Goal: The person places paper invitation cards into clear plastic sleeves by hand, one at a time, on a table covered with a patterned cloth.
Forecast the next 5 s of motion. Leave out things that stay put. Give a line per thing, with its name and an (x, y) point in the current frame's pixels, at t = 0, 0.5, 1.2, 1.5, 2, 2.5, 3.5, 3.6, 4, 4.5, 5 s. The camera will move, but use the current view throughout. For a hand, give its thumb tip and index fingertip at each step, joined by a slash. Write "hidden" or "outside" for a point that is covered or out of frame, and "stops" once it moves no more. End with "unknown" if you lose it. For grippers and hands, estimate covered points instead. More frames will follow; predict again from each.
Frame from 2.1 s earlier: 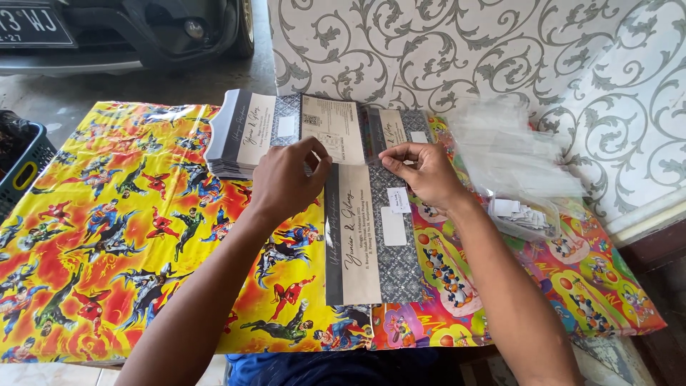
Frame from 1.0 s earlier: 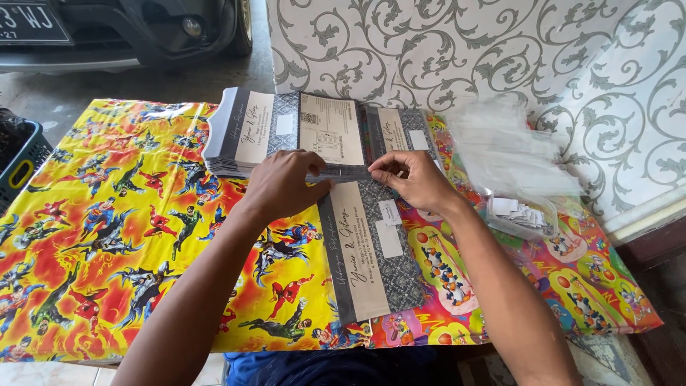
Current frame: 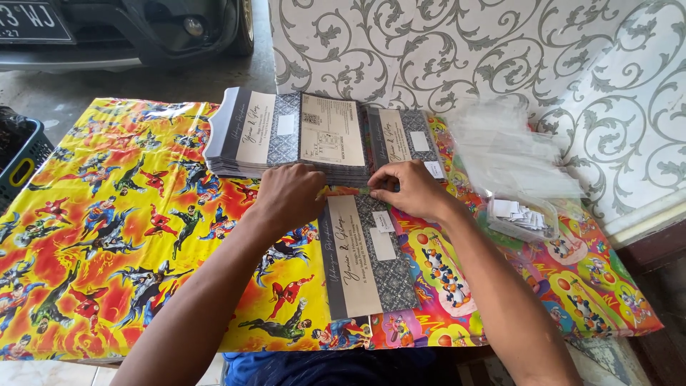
left hand: (324, 193)/(323, 189) (321, 192)/(322, 187) (320, 195)/(325, 185) (317, 196)/(329, 182) (322, 198)/(331, 181) (327, 201)/(339, 189) (327, 201)/(335, 194) stops

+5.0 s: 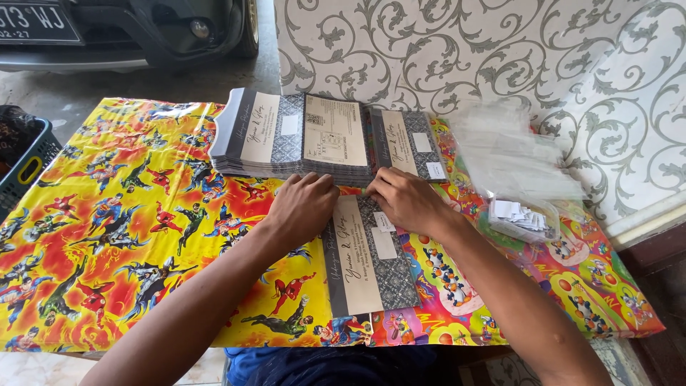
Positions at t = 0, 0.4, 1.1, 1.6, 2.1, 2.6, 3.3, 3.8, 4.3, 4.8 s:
folded invitation card in clear plastic sleeve: (369, 250) (368, 250) (369, 251) (369, 251) (388, 254) stops
left hand: (331, 206)/(334, 196) (328, 211)/(338, 195) (313, 226)/(334, 207) (313, 209)/(322, 212) (310, 216)/(334, 227) (312, 215)/(333, 223) (321, 215)/(327, 219) stops
right hand: (372, 196)/(374, 197) (374, 197)/(375, 198) (380, 198)/(376, 204) (403, 204)/(390, 209) (377, 204)/(390, 201) (332, 211)/(358, 220) (335, 206)/(363, 219) (370, 193)/(396, 201) (394, 190)/(412, 197) (344, 202)/(367, 217)

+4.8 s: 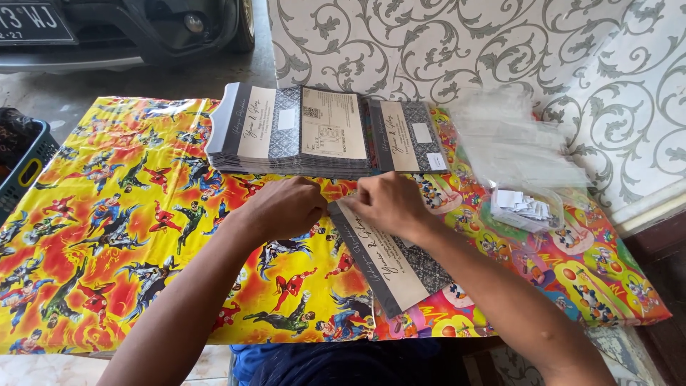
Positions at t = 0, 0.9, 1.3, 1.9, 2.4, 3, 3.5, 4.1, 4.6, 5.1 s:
right hand: (343, 196)/(367, 211) (363, 193)/(387, 209) (393, 185)/(418, 208) (378, 189)/(396, 208) (332, 208)/(358, 217) (339, 196)/(372, 214) (375, 185)/(412, 197) (385, 180)/(412, 194) (371, 186)/(396, 198) (332, 208)/(363, 217)

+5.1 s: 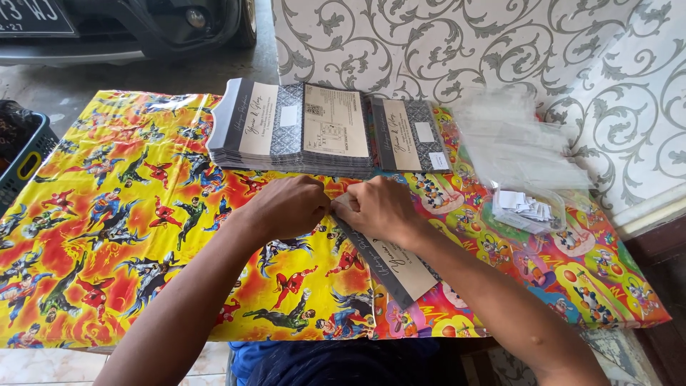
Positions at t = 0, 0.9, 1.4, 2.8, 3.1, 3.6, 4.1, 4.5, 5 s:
folded invitation card in clear plastic sleeve: (392, 238) (391, 237) (394, 236) (386, 112) (362, 158) (361, 143) (359, 155) (356, 159) (380, 102)
left hand: (325, 209)/(329, 212) (328, 212)/(337, 185) (339, 222)/(339, 190) (323, 146)/(323, 138) (312, 133)/(311, 118) (295, 126)/(287, 105) (300, 129)/(297, 112) (311, 137)/(310, 122) (321, 158)/(322, 137)
right hand: (334, 205)/(364, 215) (380, 179)/(404, 194) (387, 172)/(396, 182) (425, 128)/(435, 116) (396, 159)/(409, 133) (404, 149)/(406, 139) (407, 149)/(407, 142) (404, 155)/(403, 148) (412, 128)/(413, 114)

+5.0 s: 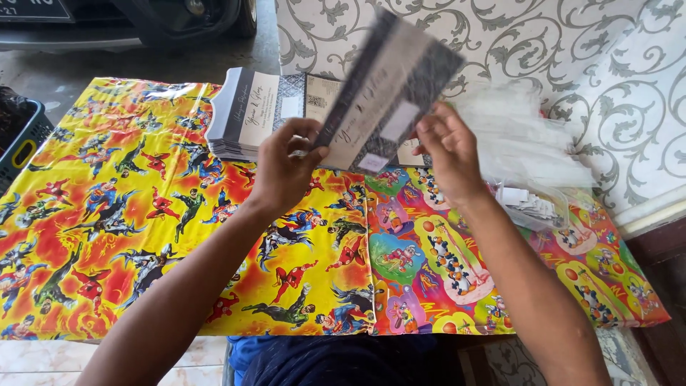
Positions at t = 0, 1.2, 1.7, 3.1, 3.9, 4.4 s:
folded invitation card in clear plastic sleeve: (386, 94) (380, 119) (376, 122) (371, 155) (364, 143) (371, 86)
left hand: (323, 151)/(325, 130) (332, 164)/(325, 136) (330, 161)/(319, 131) (324, 140)/(317, 121) (321, 144)/(309, 115) (334, 146)/(322, 134)
right hand: (418, 122)/(419, 108) (397, 151)/(404, 164) (395, 158)/(402, 170) (400, 170)/(397, 155) (402, 161)/(400, 150) (385, 164)/(389, 151)

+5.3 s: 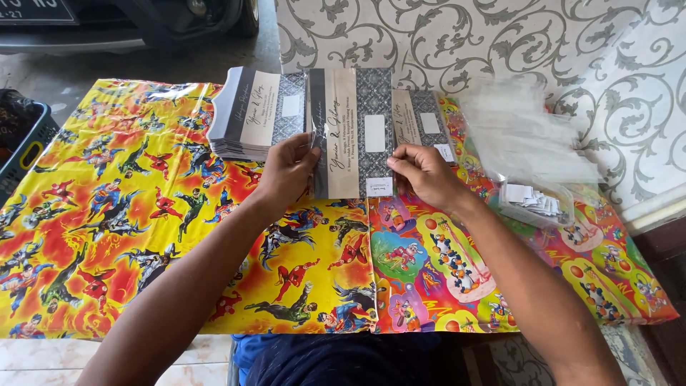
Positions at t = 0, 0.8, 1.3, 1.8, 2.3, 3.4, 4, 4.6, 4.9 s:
folded invitation card in clear plastic sleeve: (350, 133) (366, 103) (471, 53) (433, 86) (422, 116) (409, 123) stops
left hand: (322, 152)/(329, 138) (334, 154)/(330, 134) (330, 156)/(330, 137) (330, 156)/(332, 138) (331, 158)/(327, 134) (332, 157)/(328, 134) (304, 148)/(313, 128) (301, 147)/(309, 141) (318, 148)/(325, 145)
right hand: (392, 165)/(388, 173) (412, 135)/(406, 142) (495, 103)/(491, 97) (475, 114)/(471, 108) (458, 124)/(448, 120) (413, 156)/(415, 148) (407, 160)/(412, 145) (408, 159)/(410, 144) (394, 158)/(396, 136)

